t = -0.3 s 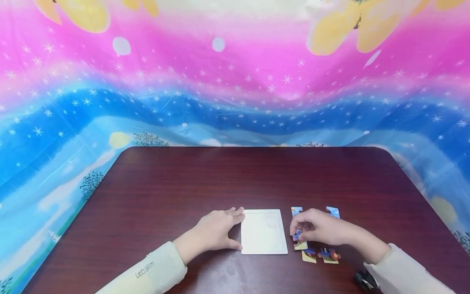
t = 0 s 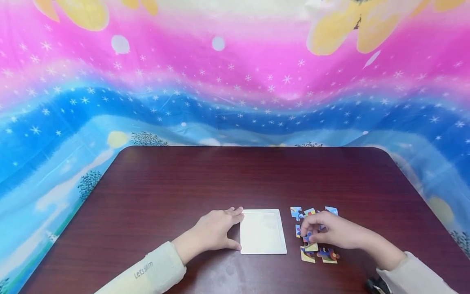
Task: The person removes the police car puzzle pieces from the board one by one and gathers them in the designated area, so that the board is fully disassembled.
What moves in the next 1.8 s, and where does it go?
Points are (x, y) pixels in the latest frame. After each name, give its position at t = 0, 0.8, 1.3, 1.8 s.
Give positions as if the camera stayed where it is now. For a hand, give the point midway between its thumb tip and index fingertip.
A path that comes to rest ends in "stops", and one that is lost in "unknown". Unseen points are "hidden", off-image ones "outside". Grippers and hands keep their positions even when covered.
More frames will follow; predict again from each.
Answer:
blue and yellow corner puzzle piece: (310, 243) (339, 245) (353, 251) (353, 254)
right hand: (309, 241) (337, 240) (351, 246) (349, 247)

